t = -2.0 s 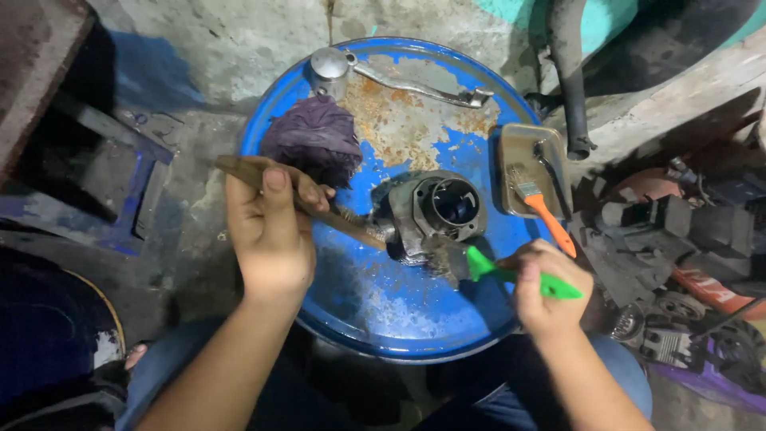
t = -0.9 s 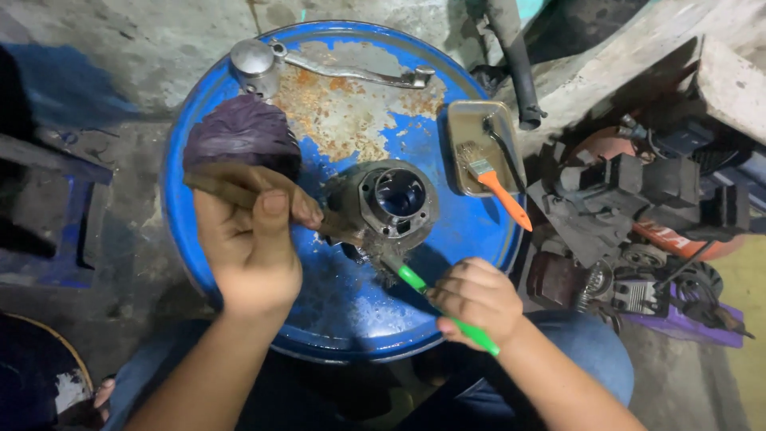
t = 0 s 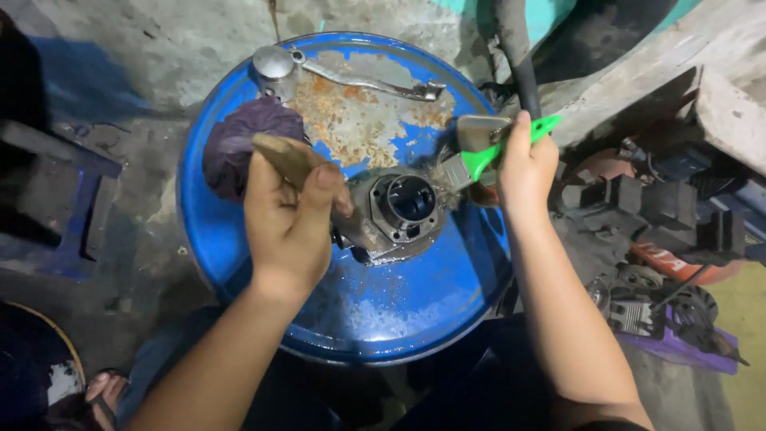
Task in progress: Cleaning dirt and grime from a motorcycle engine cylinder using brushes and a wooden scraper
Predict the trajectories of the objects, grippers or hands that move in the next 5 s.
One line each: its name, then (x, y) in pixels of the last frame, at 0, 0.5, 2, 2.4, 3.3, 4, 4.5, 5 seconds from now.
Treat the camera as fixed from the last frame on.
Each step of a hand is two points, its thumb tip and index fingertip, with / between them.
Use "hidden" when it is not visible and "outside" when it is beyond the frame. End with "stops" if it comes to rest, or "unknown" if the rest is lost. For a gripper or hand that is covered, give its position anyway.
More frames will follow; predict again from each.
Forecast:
green-handled paintbrush: (493, 153) (501, 170) (512, 233) (476, 288) (431, 217) (364, 141) (444, 110) (471, 125)
wooden-handled wire brush: (317, 192) (319, 179) (315, 190) (323, 192) (330, 201) (362, 226) (352, 221) (347, 221)
left hand: (329, 169)/(323, 171) (320, 156)/(312, 162) (328, 174)/(319, 174) (334, 177)/(325, 175) (362, 187)/(348, 197) (402, 236)/(382, 229) (389, 228)/(367, 218) (383, 230)/(366, 218)
right hand: (526, 116)/(510, 148) (536, 134)/(510, 159) (521, 211)/(528, 246) (459, 293)/(487, 297) (409, 196)/(415, 210) (337, 128)/(377, 164) (436, 77)/(441, 119) (465, 92)/(470, 134)

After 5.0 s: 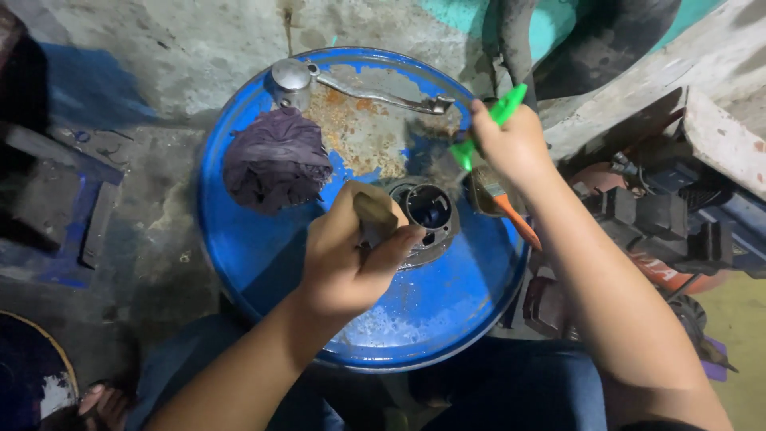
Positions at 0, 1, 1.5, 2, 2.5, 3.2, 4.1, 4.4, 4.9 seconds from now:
green-handled paintbrush: (481, 135) (452, 136) (408, 144) (388, 172) (433, 152) (415, 152) (417, 147) (432, 145) (443, 133)
left hand: (415, 231)/(396, 220) (415, 228)/(396, 222) (425, 244)/(398, 229) (420, 238)/(398, 228) (422, 234)/(398, 223) (425, 242)/(403, 229) (399, 212)/(387, 213) stops
right hand: (477, 104)/(480, 143) (441, 113)/(460, 153) (384, 126)/(418, 166) (362, 153)/(393, 186) (415, 129)/(435, 167) (394, 131)/(418, 169) (401, 132)/(415, 159) (417, 126)/(422, 149) (434, 109)/(440, 137)

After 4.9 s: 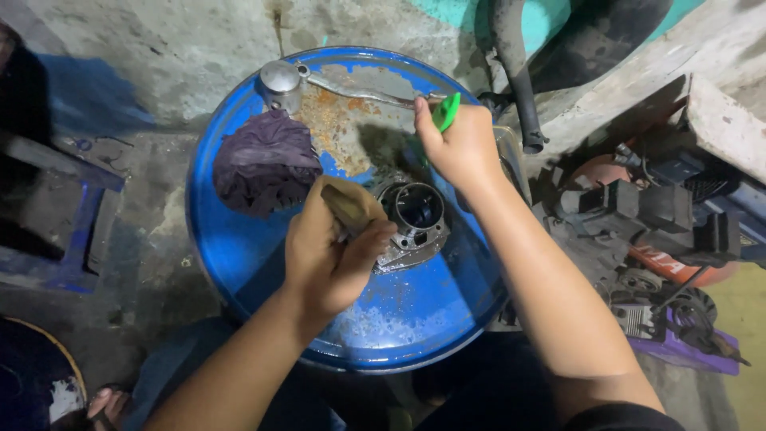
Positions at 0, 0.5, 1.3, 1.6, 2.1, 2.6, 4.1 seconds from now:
green-handled paintbrush: (433, 132) (415, 134) (424, 134) (473, 147) (528, 180) (518, 141) (534, 152)
wooden-handled wire brush: (356, 219) (348, 217) (350, 219) (345, 218) (339, 216) (328, 201) (337, 214)
left hand: (387, 214)/(375, 215) (384, 214)/(369, 214) (378, 217)/(369, 216) (374, 217)/(365, 215) (375, 215)/(358, 213) (354, 199)/(338, 205) (366, 220)/(341, 208)
right hand: (422, 107)/(430, 135) (401, 114)/(420, 149) (403, 113)/(426, 147) (467, 117)/(482, 156) (540, 149)/(538, 190) (514, 122)/(520, 137) (534, 133)/(532, 149)

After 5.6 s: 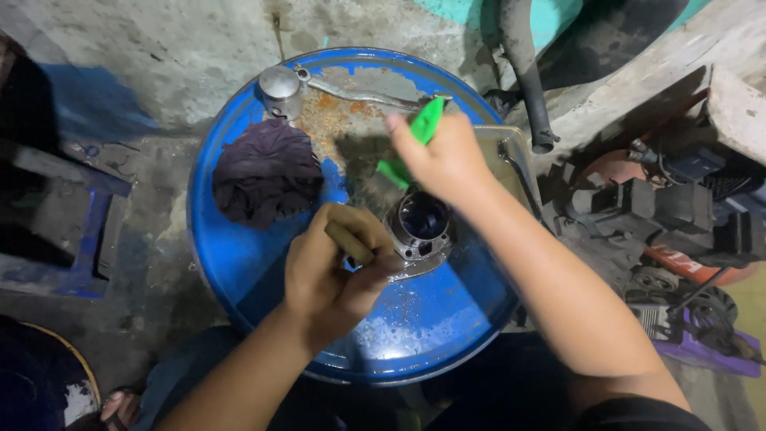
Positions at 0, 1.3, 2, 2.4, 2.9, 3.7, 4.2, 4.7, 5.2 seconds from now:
green-handled paintbrush: (407, 150) (472, 153) (510, 192) (524, 209) (525, 216) (522, 201) (515, 203) (439, 141) (374, 180)
wooden-handled wire brush: (357, 248) (348, 244) (336, 250) (339, 265) (341, 261) (345, 288) (351, 268) stops
left hand: (404, 246)/(370, 245) (401, 233)/(371, 240) (380, 257)/(339, 272) (379, 271)/(349, 268) (380, 255)/(362, 254) (385, 297)/(357, 277) (390, 265)/(365, 263) (397, 267)/(368, 264) (404, 267)/(375, 261)
right hand: (393, 126)/(415, 162) (462, 126)/(480, 161) (510, 158)/(524, 204) (541, 177)/(507, 200) (551, 193)/(512, 201) (547, 175)/(508, 191) (530, 172)/(513, 198) (436, 113)/(445, 151) (349, 164)/(385, 191)

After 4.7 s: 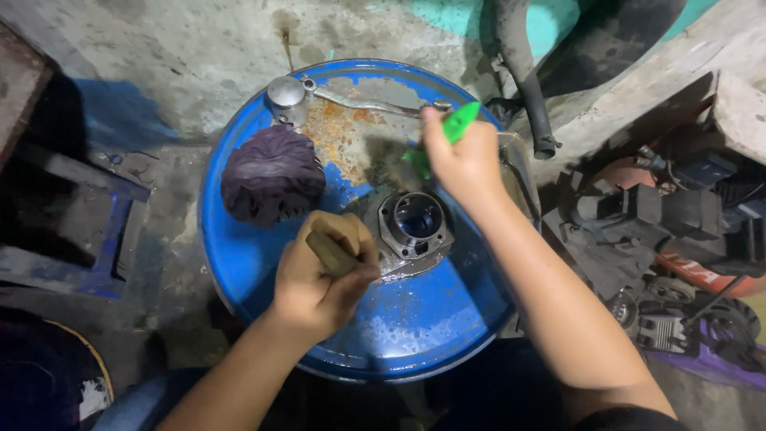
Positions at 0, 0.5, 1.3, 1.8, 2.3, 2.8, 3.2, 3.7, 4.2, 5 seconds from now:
green-handled paintbrush: (436, 144) (369, 180) (495, 224) (432, 331) (487, 297) (448, 314) (468, 306) (485, 291) (426, 335) (441, 320)
wooden-handled wire brush: (339, 256) (342, 256) (346, 243) (373, 242) (350, 240) (359, 246) (355, 242) (355, 244) (364, 246) (364, 251)
left hand: (383, 256)/(358, 255) (390, 257)/(363, 252) (389, 249)/(372, 241) (410, 262)/(386, 239) (392, 246)/(368, 234) (400, 249)/(373, 239) (395, 244)/(370, 234) (402, 248)/(373, 238) (401, 251)/(378, 232) (411, 255)/(382, 240)
right hand: (432, 117)/(442, 154) (346, 164)/(381, 190) (503, 201)/(494, 231) (429, 338)/(427, 331) (478, 300)/(474, 294) (441, 335)/(441, 320) (458, 318)/(468, 310) (492, 290)/(471, 284) (407, 343)/(408, 330) (441, 345)/(423, 313)

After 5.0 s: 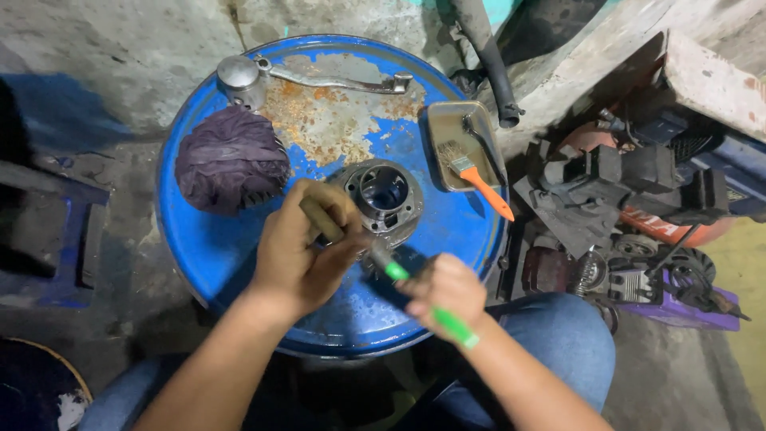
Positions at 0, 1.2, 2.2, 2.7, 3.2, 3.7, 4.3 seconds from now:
green-handled paintbrush: (416, 291) (419, 292) (468, 241) (413, 294) (521, 179) (455, 166) (455, 166)
wooden-handled wire brush: (329, 226) (322, 224) (322, 226) (331, 227) (318, 214) (373, 269) (414, 284)
left hand: (377, 226)/(347, 215) (371, 222)/(344, 222) (363, 227)/(339, 222) (369, 242)/(342, 221) (352, 223)/(341, 207) (396, 303)/(402, 249) (468, 348)/(485, 291)
right hand: (419, 315)/(401, 288) (405, 308)/(411, 295) (479, 227)/(462, 234) (405, 311)/(399, 298) (529, 164)/(519, 166) (422, 251)/(447, 171) (442, 313)/(456, 261)

